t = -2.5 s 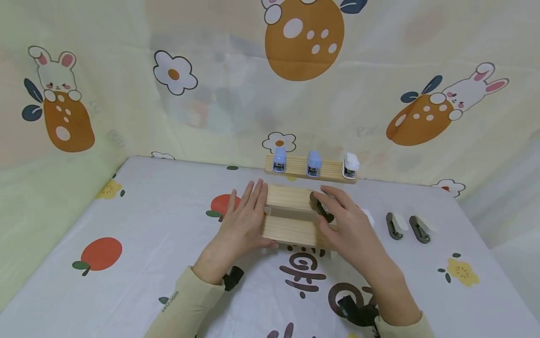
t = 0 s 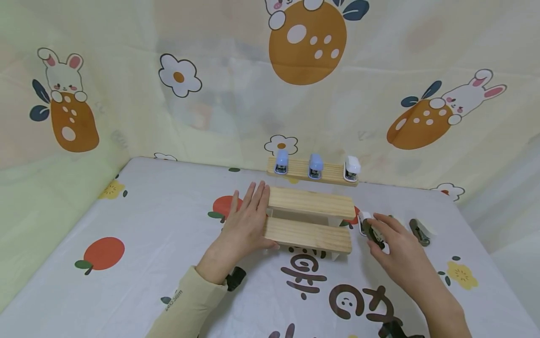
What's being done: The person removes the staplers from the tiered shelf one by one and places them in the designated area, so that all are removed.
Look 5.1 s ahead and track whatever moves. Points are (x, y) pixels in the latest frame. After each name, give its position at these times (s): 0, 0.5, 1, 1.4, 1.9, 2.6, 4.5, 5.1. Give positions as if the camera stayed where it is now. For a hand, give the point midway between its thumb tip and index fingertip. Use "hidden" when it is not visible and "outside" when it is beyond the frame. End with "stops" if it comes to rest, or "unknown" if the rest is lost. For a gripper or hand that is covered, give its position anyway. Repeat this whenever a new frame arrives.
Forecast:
grey-green stapler: (375, 235) (374, 244) (369, 249) stops
right hand: (373, 230) (371, 240) (368, 246) (369, 248) (369, 248) (369, 250) (356, 172) (347, 165)

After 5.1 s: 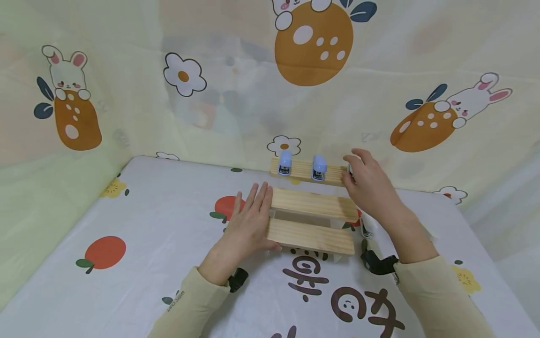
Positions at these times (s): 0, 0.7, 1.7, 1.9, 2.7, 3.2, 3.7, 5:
white stapler: (350, 170) (350, 171) (370, 181) (375, 186) (394, 206) (404, 218) (407, 228) (399, 252)
right hand: (351, 167) (353, 169) (368, 176) (372, 182) (390, 198) (398, 210) (404, 220) (400, 249)

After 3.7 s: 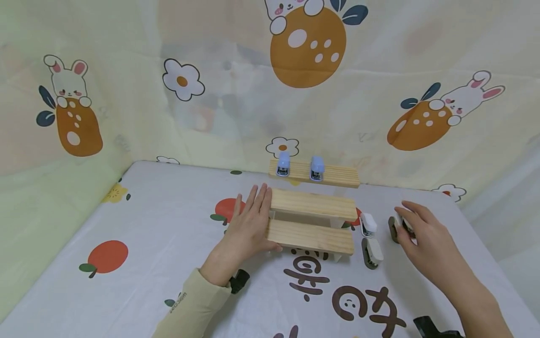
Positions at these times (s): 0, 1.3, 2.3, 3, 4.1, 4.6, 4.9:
white stapler: (406, 225) (398, 250) (399, 259) (403, 260) (404, 266) stops
right hand: (402, 218) (400, 247) (404, 255) (403, 251) (373, 203) (354, 188) (343, 181)

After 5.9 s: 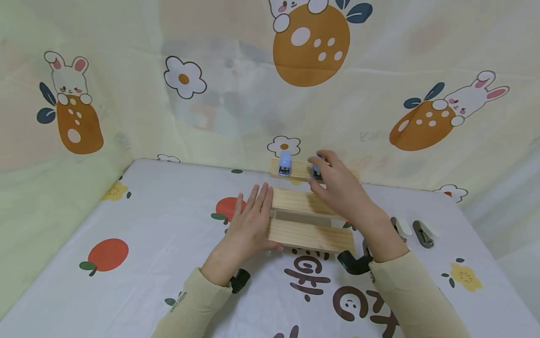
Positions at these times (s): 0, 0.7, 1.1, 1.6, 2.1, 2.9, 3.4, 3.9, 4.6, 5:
blue stapler: (317, 169) (320, 167) (327, 168) (343, 170) (358, 178) (377, 191) (390, 200) (404, 213) (427, 229) (434, 239)
right hand: (318, 171) (323, 172) (331, 172) (344, 175) (357, 183) (376, 195) (387, 205) (402, 216) (423, 228) (430, 236)

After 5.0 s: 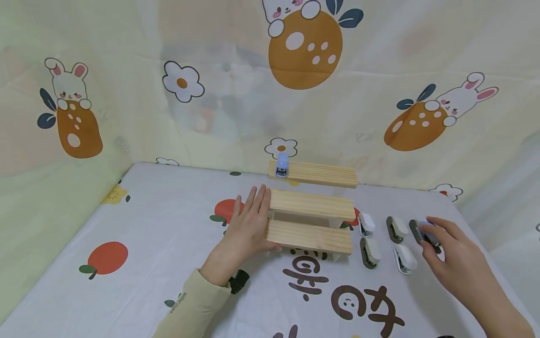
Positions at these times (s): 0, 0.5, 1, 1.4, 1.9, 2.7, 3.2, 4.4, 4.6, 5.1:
blue stapler: (429, 237) (438, 250) (436, 257) (434, 262) (433, 262) (430, 261) stops
right hand: (426, 234) (432, 247) (431, 254) (429, 257) (430, 258) (429, 257) (429, 254) (394, 209) (385, 202) (361, 190)

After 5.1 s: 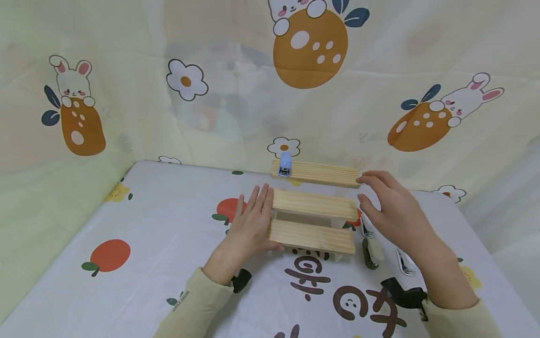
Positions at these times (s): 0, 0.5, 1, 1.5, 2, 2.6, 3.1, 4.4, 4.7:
blue stapler: (285, 165) (285, 165) (285, 165) (285, 165) (285, 165) (283, 167) (284, 166) (305, 166) (315, 169)
right hand: (364, 190) (341, 182) (321, 175) (303, 168) (290, 165) (284, 166) (287, 165) (309, 167) (318, 168)

